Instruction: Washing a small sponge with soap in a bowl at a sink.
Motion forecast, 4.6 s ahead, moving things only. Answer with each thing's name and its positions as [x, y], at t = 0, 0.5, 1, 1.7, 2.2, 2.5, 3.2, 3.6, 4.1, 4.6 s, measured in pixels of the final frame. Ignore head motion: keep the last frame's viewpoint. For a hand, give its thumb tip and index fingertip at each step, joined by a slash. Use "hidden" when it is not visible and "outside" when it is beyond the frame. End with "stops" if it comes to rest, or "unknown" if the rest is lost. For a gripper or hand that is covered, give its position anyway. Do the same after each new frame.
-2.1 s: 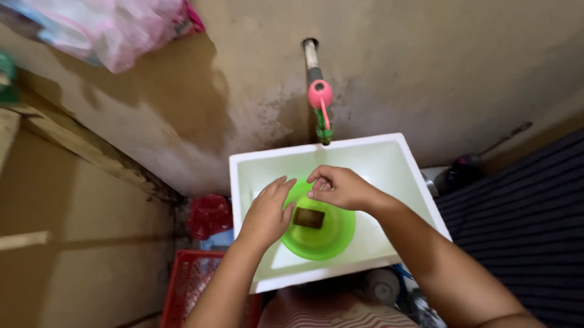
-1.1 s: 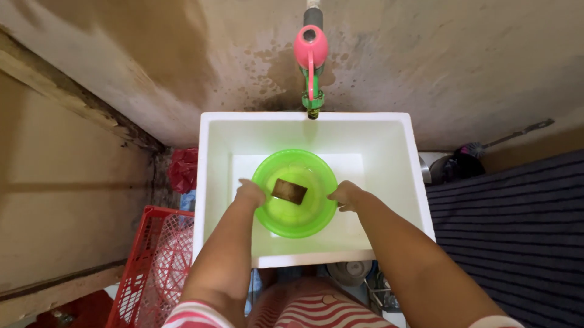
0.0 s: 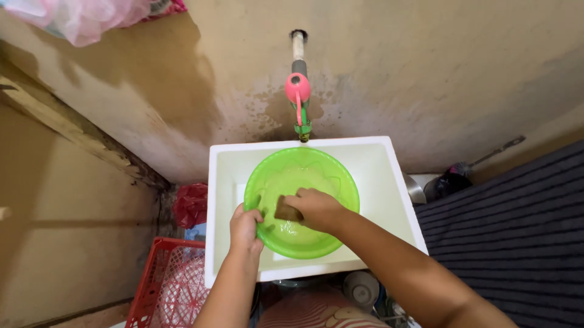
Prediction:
green plastic bowl: [302, 202] [297, 209] [289, 216] [291, 213] [294, 215] [293, 214] [295, 212] [300, 213] [302, 215] [297, 213]
small brown sponge: [288, 210] [285, 201] [309, 191] [295, 191] [304, 201] [292, 204] [289, 201] [299, 201] [294, 224] hidden
right hand: [302, 221]/[288, 206] [296, 231]/[279, 201] [316, 190]/[315, 182] [290, 202]/[292, 162] [292, 192]/[291, 189] [307, 212]/[279, 198] [297, 220]/[281, 204] [288, 206]/[298, 199] [294, 237]/[289, 225] [309, 231]/[292, 203]

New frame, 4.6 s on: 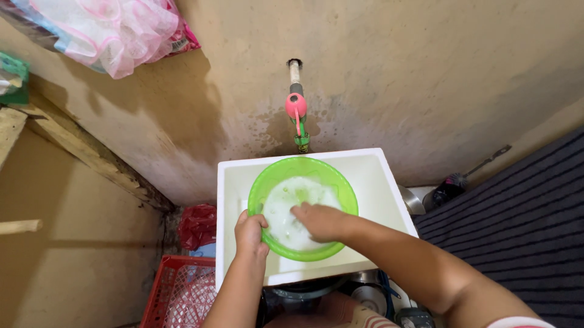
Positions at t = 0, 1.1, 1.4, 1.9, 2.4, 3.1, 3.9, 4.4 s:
small brown sponge: hidden [311, 204] [292, 211] [307, 207] [301, 219] [299, 222] [300, 213] [300, 207]
right hand: [314, 236]/[296, 210] [299, 190]/[305, 201] [300, 223]/[285, 191] [295, 211]/[295, 205] [318, 233]/[300, 218] [314, 233]/[291, 217] [318, 237]/[297, 215] [291, 210]/[301, 206]

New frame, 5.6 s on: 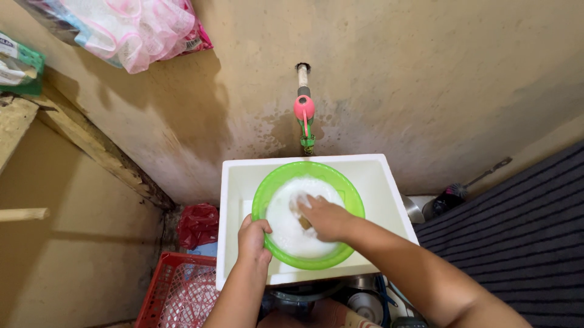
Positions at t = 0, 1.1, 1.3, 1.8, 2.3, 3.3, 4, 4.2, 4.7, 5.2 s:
small brown sponge: [305, 219] [301, 224] [303, 207] [296, 231] [300, 202] [303, 218] [308, 208] [311, 199] [302, 238] [317, 198]
right hand: [313, 235]/[300, 200] [307, 236]/[292, 223] [300, 215]/[302, 202] [307, 243]/[289, 232] [314, 223]/[293, 208] [309, 229]/[296, 212] [301, 216]/[302, 209] [302, 208]/[313, 200] [317, 254]/[290, 238] [312, 197]/[314, 198]

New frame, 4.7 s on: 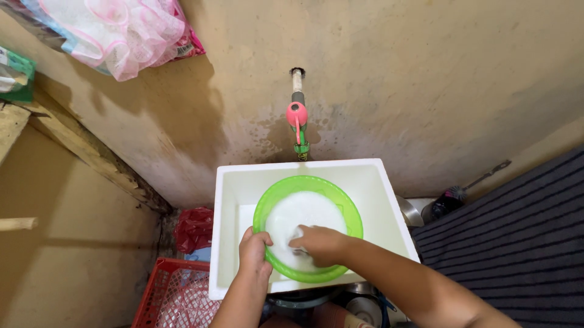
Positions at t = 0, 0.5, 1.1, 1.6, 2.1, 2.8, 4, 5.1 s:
green plastic bowl: [308, 229] [308, 224] [312, 227] [311, 224] [308, 226] [301, 195] stops
small brown sponge: [299, 243] [313, 203] [305, 242] [309, 206] [301, 229] [306, 195] stops
pink tap handle: [297, 118] [297, 118] [297, 118] [297, 118] [297, 118] [300, 114] [305, 110] [305, 110]
left hand: [270, 241]/[267, 228] [271, 237]/[269, 224] [274, 241]/[272, 224] [273, 239]/[270, 226] [271, 239]/[268, 225] [263, 211]/[260, 196] [267, 209]/[264, 193] [267, 208]/[265, 192]
right hand: [314, 259]/[287, 244] [308, 202]/[311, 203] [314, 255]/[297, 245] [305, 214]/[306, 197] [310, 244]/[301, 241] [301, 140]/[308, 134] [331, 120]/[332, 121] [330, 121]/[332, 121]

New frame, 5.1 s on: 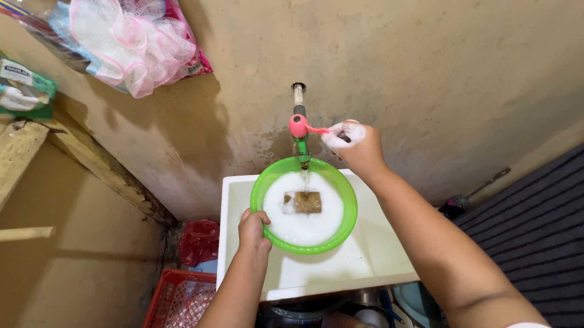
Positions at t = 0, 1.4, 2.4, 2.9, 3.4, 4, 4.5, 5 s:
green plastic bowl: [304, 205] [297, 201] [305, 213] [322, 233] [326, 258] [328, 260] [322, 262] [326, 241]
pink tap handle: [302, 127] [301, 127] [297, 137] stops
left hand: [267, 220]/[265, 205] [263, 216]/[260, 204] [269, 227]/[268, 212] [290, 230]/[290, 225] [296, 257]/[292, 262] [293, 274]/[296, 277] [293, 268]/[290, 261] [288, 241]/[288, 234]
right hand: [326, 137]/[327, 137] [324, 138]/[325, 138] [337, 180]/[346, 163] [365, 234]/[368, 230] [362, 250]/[365, 254] [353, 246]/[357, 248] [352, 253]/[355, 253] [371, 234]/[372, 228]

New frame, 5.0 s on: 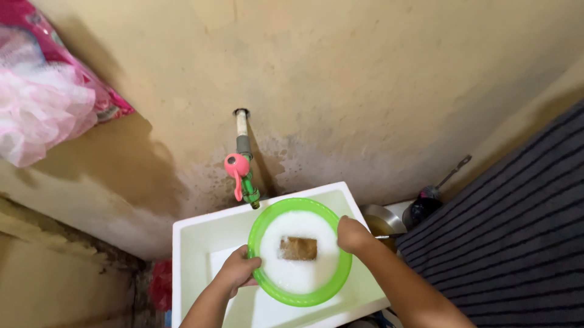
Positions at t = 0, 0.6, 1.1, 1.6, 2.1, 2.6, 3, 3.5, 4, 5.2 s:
green plastic bowl: [300, 251] [333, 192] [334, 176] [331, 174] [335, 194] stops
small brown sponge: [298, 249] [298, 249] [298, 249] [298, 249] [298, 249] [298, 249] [298, 249] [298, 249] [298, 249] [333, 187]
left hand: [261, 261]/[260, 252] [295, 199]/[294, 195] [301, 182]/[296, 181] [298, 180]/[292, 176] [301, 204]/[294, 202] [300, 206]/[295, 206] [305, 204]/[295, 206] stops
right hand: [344, 236]/[345, 229] [370, 178]/[372, 176] [370, 162]/[371, 156] [365, 159]/[366, 153] [369, 175]/[368, 169] [369, 173]/[370, 167] [368, 174]/[371, 167] [367, 175]/[373, 165] [346, 182]/[345, 165] [340, 197]/[327, 181]

